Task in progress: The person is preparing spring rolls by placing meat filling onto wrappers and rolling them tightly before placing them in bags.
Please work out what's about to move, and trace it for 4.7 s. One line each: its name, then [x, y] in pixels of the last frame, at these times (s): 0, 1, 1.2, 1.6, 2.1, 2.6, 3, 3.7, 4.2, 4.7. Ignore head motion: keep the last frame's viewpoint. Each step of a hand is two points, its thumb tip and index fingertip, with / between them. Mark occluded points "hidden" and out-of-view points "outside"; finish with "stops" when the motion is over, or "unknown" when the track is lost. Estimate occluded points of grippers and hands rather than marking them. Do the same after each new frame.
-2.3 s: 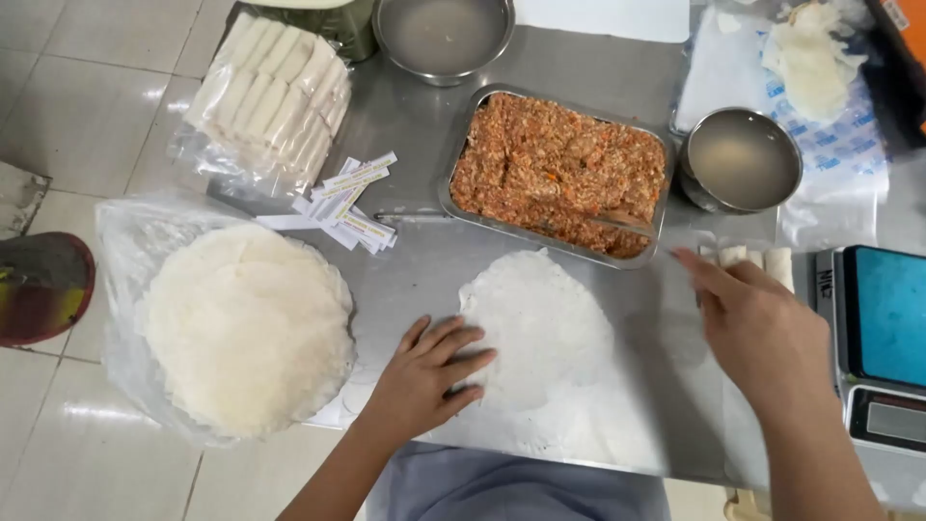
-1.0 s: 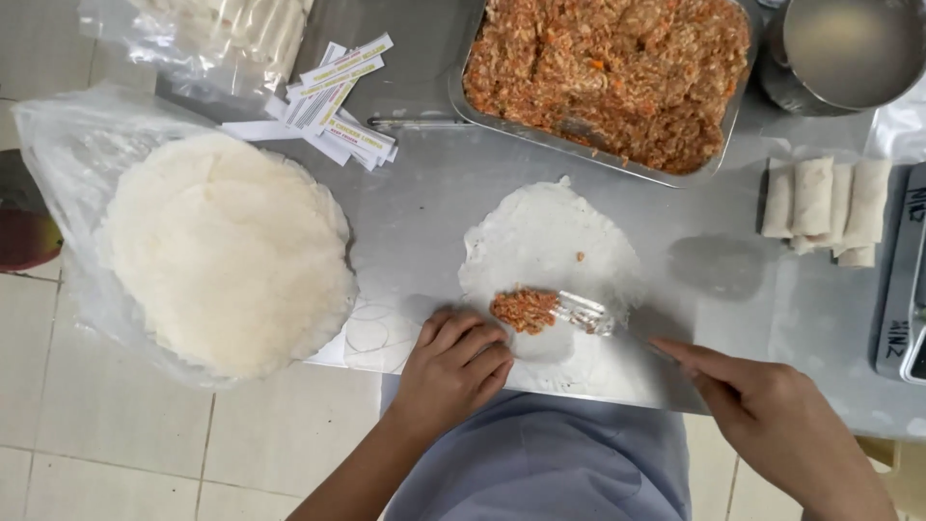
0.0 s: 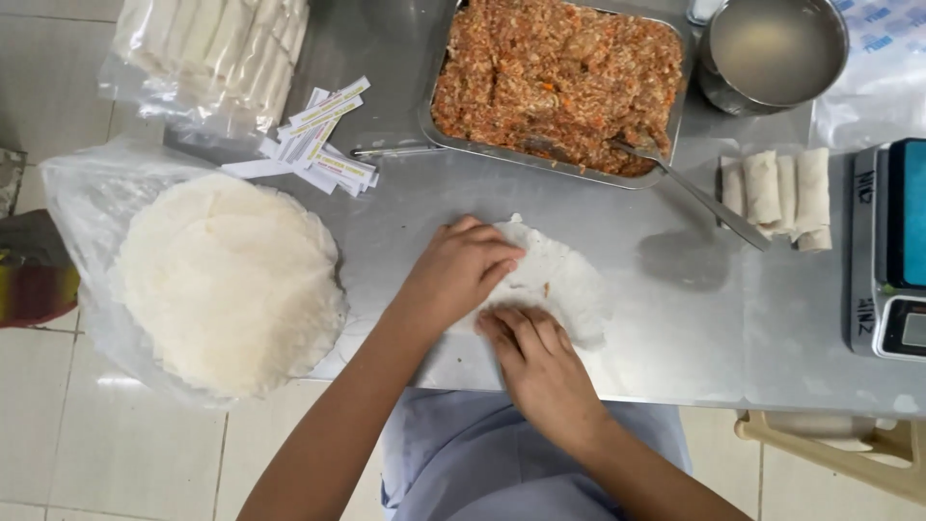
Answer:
spring roll wrapper / roll: [538, 284] [523, 280] [523, 285] [541, 283] [522, 279] [519, 281] [528, 331] [529, 311] [525, 309] [529, 283]
left hand: [513, 265]/[523, 256] [461, 308]/[459, 300] [449, 324]/[457, 310] [511, 312]/[540, 314] [548, 334]/[542, 271] [513, 334]/[532, 312] [518, 379]/[536, 365] [523, 342]/[518, 326] [510, 330]/[515, 309] [511, 299]/[523, 270]
right hand: [507, 347]/[484, 317] [500, 326]/[490, 319] [483, 324]/[469, 318] [582, 336]/[582, 311] [552, 337]/[564, 273] [710, 163]/[742, 104] [548, 349]/[512, 259] [535, 356]/[528, 340] [540, 343]/[532, 313] [542, 307]/[532, 267]

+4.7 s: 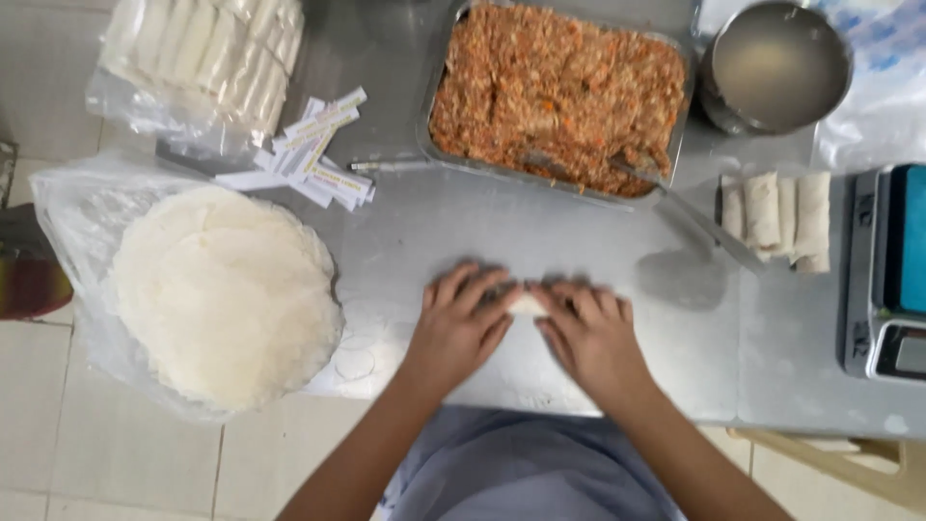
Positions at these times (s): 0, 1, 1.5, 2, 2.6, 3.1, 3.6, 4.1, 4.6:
spring roll wrapper / roll: [527, 304] [807, 200] [793, 204] hidden hidden [793, 209] stops
thin batch of round wrappers: hidden hidden hidden [212, 299] [417, 301] [494, 274] stops
left hand: [508, 317]/[521, 289] [455, 389]/[463, 374] [450, 390]/[452, 378] [283, 323]/[291, 318] [295, 301]/[320, 296] [549, 377]/[541, 327] [550, 337]/[552, 342] [551, 333]/[539, 335] [524, 332]/[548, 325]
right hand: [539, 326]/[531, 286] [788, 227]/[795, 171] [768, 244]/[751, 205] [761, 327]/[739, 295] [589, 352]/[523, 332] [580, 348]/[574, 320] [556, 356]/[569, 309] [570, 341]/[576, 318] [580, 333]/[567, 292]

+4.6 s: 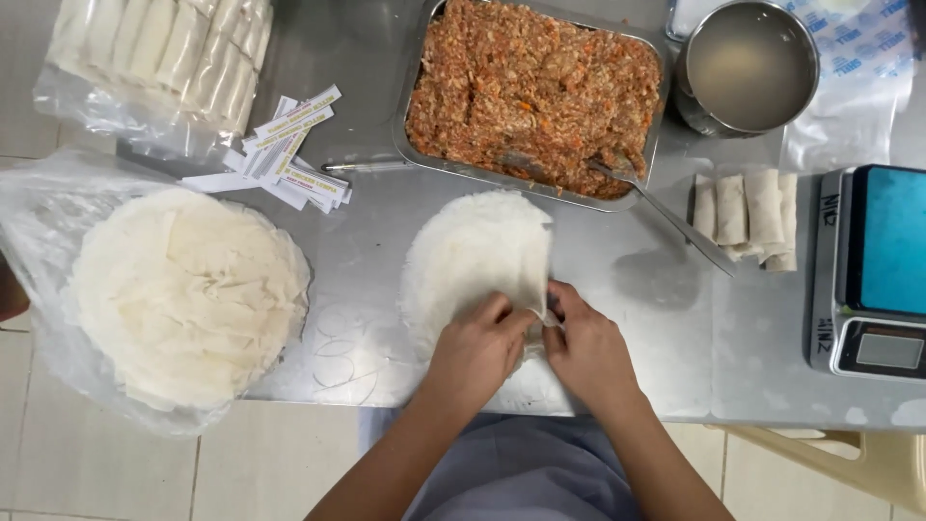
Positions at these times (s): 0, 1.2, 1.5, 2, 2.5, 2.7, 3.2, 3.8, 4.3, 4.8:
spring roll wrapper / roll: hidden hidden [534, 343] [532, 323] [571, 322] [593, 326] [678, 348] [482, 344] [511, 376] [518, 322]
thin batch of round wrappers: [477, 272] [477, 297] [462, 294] [467, 294] [485, 325] [467, 325] [296, 330] [263, 273] stops
left hand: [504, 332]/[527, 325] [537, 327]/[530, 268] [484, 319]/[497, 301] [499, 294]/[502, 274] [427, 308]/[437, 320] [398, 302]/[403, 335] [224, 346]/[254, 341] [481, 405]/[480, 359] [517, 377]/[519, 319] [471, 308]/[471, 289]
right hand: [559, 331]/[546, 291] [538, 314]/[550, 302] [560, 320]/[539, 284] [542, 267]/[540, 271] [601, 298]/[612, 309] [643, 305]/[653, 337] [722, 317]/[752, 298] [536, 272]/[508, 260] [538, 352]/[507, 307] [649, 231]/[671, 205]

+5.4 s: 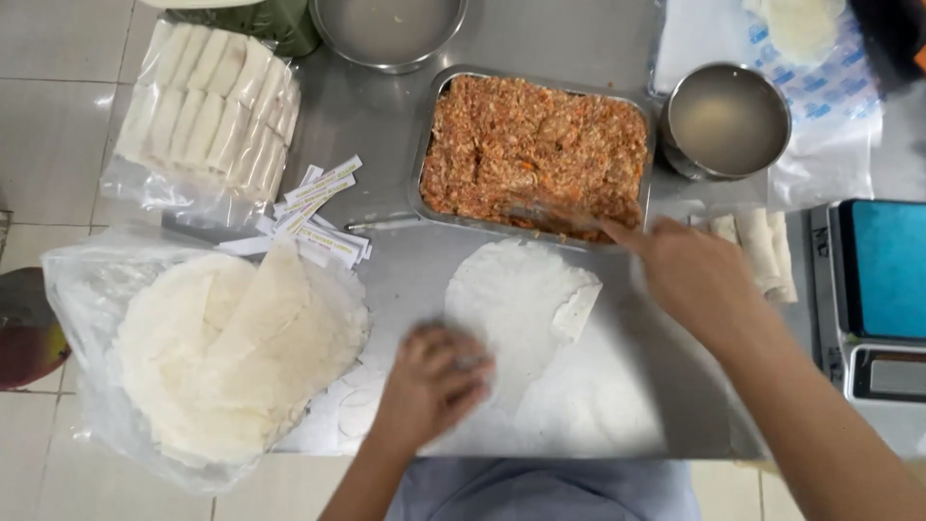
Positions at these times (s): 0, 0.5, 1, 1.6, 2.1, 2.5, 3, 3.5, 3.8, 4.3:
metal fork: [582, 221] [587, 348] [573, 396] [649, 253] stops
spring roll wrapper / roll: [518, 311] [518, 311] [518, 311] [529, 340] [508, 348] [518, 347] [527, 337] [514, 332] [514, 336] [535, 415]
scoop of meat filling: hidden [544, 340] [497, 378] hidden hidden hidden hidden hidden hidden hidden
left hand: [489, 386]/[492, 367] [497, 406]/[497, 422] [500, 409]/[502, 420] [515, 346]/[512, 337] [472, 389]/[473, 375] [469, 384]/[477, 375] [513, 375]/[542, 349] [514, 379]/[524, 361] [508, 372]/[526, 356] [530, 460]/[535, 452]
right hand: [668, 252]/[601, 217] [652, 393]/[597, 349] [632, 446]/[589, 404] [579, 292]/[558, 279] [528, 389]/[519, 382] [488, 382]/[477, 357] [550, 385]/[541, 375] [647, 294]/[637, 244] [703, 184]/[739, 130] [552, 436]/[518, 352]

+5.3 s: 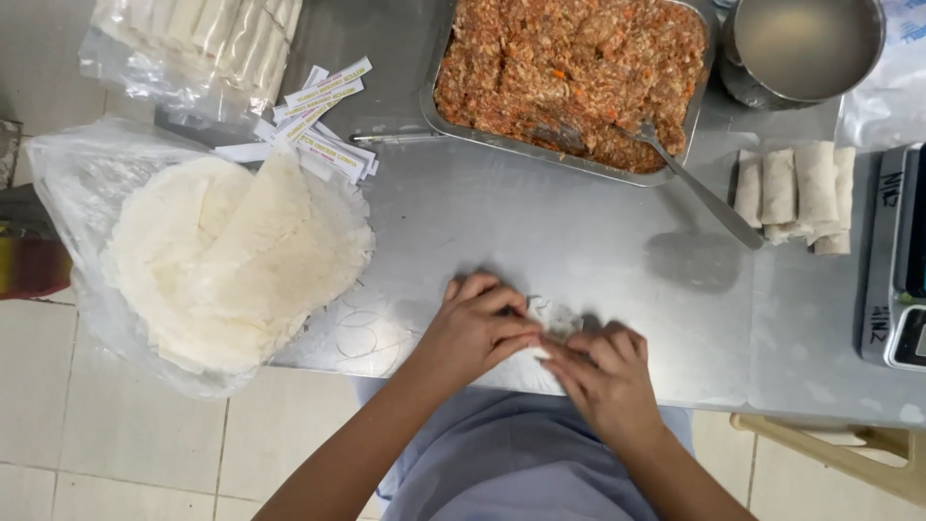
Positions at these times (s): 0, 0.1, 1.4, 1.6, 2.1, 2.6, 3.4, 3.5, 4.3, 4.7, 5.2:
spring roll wrapper / roll: [547, 333] [550, 333] [866, 184] stops
thin batch of round wrappers: [289, 239] [289, 239] [298, 239] [295, 222] [498, 317] [494, 318] [531, 322] [531, 307] [542, 295] [549, 317] [535, 304]
left hand: [537, 342]/[539, 332] [538, 338]/[541, 330] [301, 304]/[299, 284] [253, 274]/[252, 276] [547, 363]/[533, 356] [549, 377]/[560, 380] [454, 392]/[459, 417] [484, 446]/[496, 438] [573, 378]/[574, 386] [528, 229]/[538, 220] [610, 363]/[587, 348]
right hand: [544, 365]/[541, 342] [553, 350]/[548, 324] [840, 203]/[878, 188] [867, 275]/[877, 247] [577, 379]/[565, 340] [553, 385]/[569, 338] [648, 347]/[556, 336] [632, 338]/[582, 328] [613, 376]/[622, 321] [593, 356]/[584, 352] [613, 358]/[604, 322]

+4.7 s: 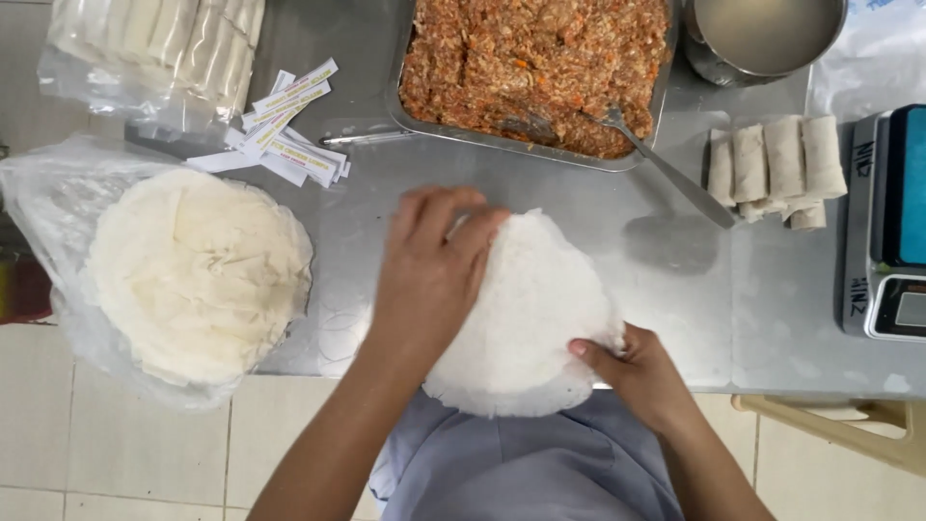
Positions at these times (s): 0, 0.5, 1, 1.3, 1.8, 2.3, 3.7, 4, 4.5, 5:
thin batch of round wrappers: [518, 311] [506, 300] [514, 293] [518, 300] [515, 305] [504, 309] [518, 294] [518, 293] [522, 293] [521, 300]
left hand: [492, 225]/[501, 215] [589, 353]/[566, 339] [567, 337]/[559, 354] [568, 351]/[561, 355] [518, 321]/[523, 308] [496, 321]/[493, 278] [528, 251]/[535, 254] [561, 256]/[555, 255] [528, 252]/[535, 245] [553, 247]/[550, 247]
right hand: [574, 346]/[566, 343] [594, 347]/[585, 312] [595, 368]/[589, 346] [580, 355]/[590, 340] [588, 335]/[573, 309] [578, 321]/[561, 302] [578, 269]/[574, 266] [578, 253]/[575, 248] [590, 251]/[579, 258] [585, 255]/[580, 248]

